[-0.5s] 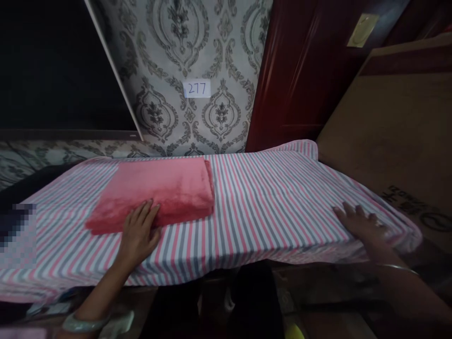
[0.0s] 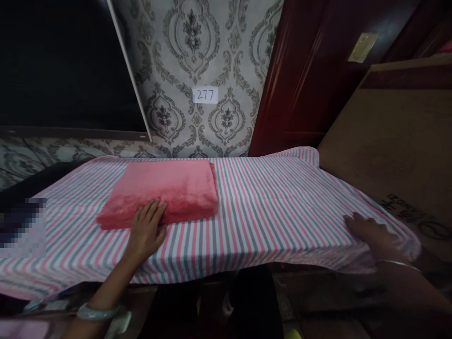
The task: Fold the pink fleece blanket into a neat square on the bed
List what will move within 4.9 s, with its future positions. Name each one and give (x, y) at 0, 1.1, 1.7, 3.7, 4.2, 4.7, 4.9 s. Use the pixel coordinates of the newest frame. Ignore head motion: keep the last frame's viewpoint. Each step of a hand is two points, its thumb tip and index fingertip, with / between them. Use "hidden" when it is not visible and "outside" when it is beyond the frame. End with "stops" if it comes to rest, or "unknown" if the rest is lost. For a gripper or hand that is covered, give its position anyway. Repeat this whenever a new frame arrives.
pink fleece blanket: (164, 191) (167, 193) (163, 193) (190, 213) (187, 211) (190, 213) (192, 213)
left hand: (163, 224)/(166, 204) (107, 228)/(107, 222) (108, 213)/(108, 208) (148, 215)/(149, 211) (146, 186)/(146, 186) (159, 188)/(153, 184) (158, 187)/(154, 186)
right hand: (344, 210)/(352, 211) (213, 209)/(215, 199) (202, 197)/(207, 196) (238, 213)/(238, 204) (232, 188)/(232, 185) (232, 183)/(238, 189) (231, 184)/(239, 192)

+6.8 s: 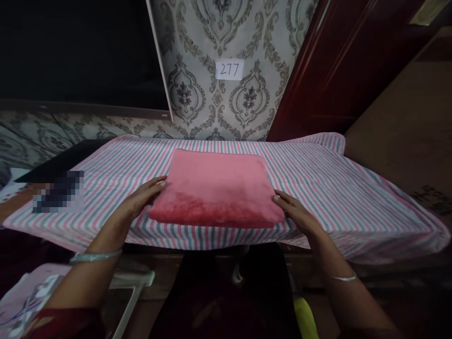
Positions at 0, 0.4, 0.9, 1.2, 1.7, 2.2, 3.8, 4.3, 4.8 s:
right hand: (272, 195)/(268, 190) (273, 190)/(269, 184) (263, 183)/(266, 167) (269, 193)/(266, 184) (269, 193)/(264, 189) (257, 165)/(257, 159) (273, 211)/(270, 204) (270, 207)/(272, 210) (267, 211)/(268, 215)

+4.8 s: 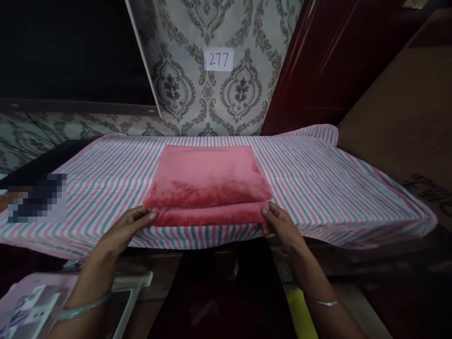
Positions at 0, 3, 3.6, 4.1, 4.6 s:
left hand: (158, 215)/(155, 214) (159, 212)/(158, 199) (152, 216)/(144, 200) (145, 221)/(141, 204) (155, 206)/(157, 187)
right hand: (261, 208)/(263, 212) (259, 207)/(266, 210) (271, 207)/(271, 214) (274, 217)/(275, 222) (265, 208)/(260, 201)

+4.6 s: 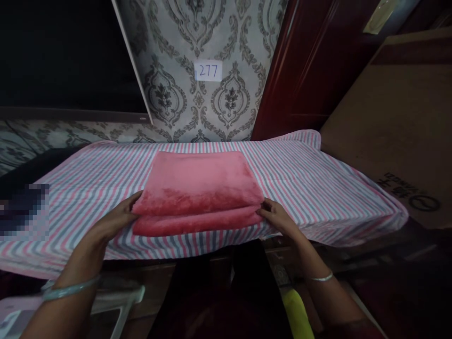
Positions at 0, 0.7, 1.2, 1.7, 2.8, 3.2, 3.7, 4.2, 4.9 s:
left hand: (148, 215)/(150, 195) (163, 187)/(159, 181) unknown
right hand: (257, 211)/(252, 205) (247, 186)/(243, 184) (247, 178)/(246, 183) (242, 169)/(242, 174) (256, 202)/(259, 199) (256, 201)/(259, 198) (263, 197)/(261, 199) (259, 201)/(260, 203) (258, 202)/(260, 203)

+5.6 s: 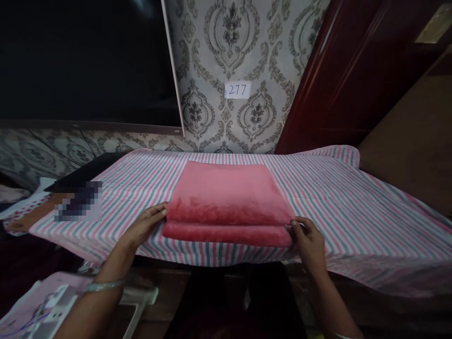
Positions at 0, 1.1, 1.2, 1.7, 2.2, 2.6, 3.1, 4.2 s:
left hand: (168, 211)/(174, 208) (170, 208)/(168, 218) (173, 214)/(170, 220) (199, 173)/(194, 162) (209, 179)/(200, 170) stops
right hand: (293, 220)/(292, 220) (291, 223)/(292, 229) (287, 229)/(288, 236) (247, 174)/(251, 161) (239, 181)/(242, 173) (239, 179)/(242, 172) (264, 171)/(259, 171) (262, 171)/(262, 173)

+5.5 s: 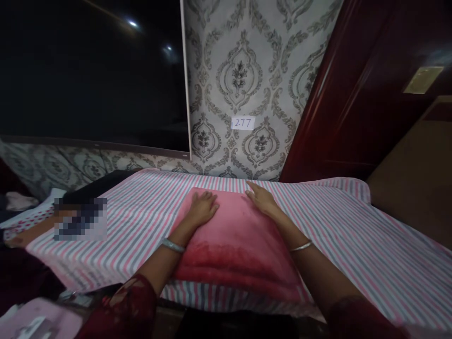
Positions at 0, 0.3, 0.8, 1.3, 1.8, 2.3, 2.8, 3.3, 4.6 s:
left hand: (217, 204)/(217, 196) (221, 206)/(215, 195) (212, 198)/(205, 193) (212, 200)/(204, 193) (226, 244)/(227, 220) (232, 269)/(239, 246) (235, 283)/(247, 264) (240, 294)/(249, 265) (210, 269)/(209, 244)
right hand: (247, 190)/(246, 181) (234, 205)/(236, 198) (254, 201)/(253, 202) (257, 202)/(257, 201) (232, 235)/(232, 218) (237, 232)/(228, 224) (226, 210)/(222, 200) (226, 209)/(224, 199) (192, 201)/(190, 195)

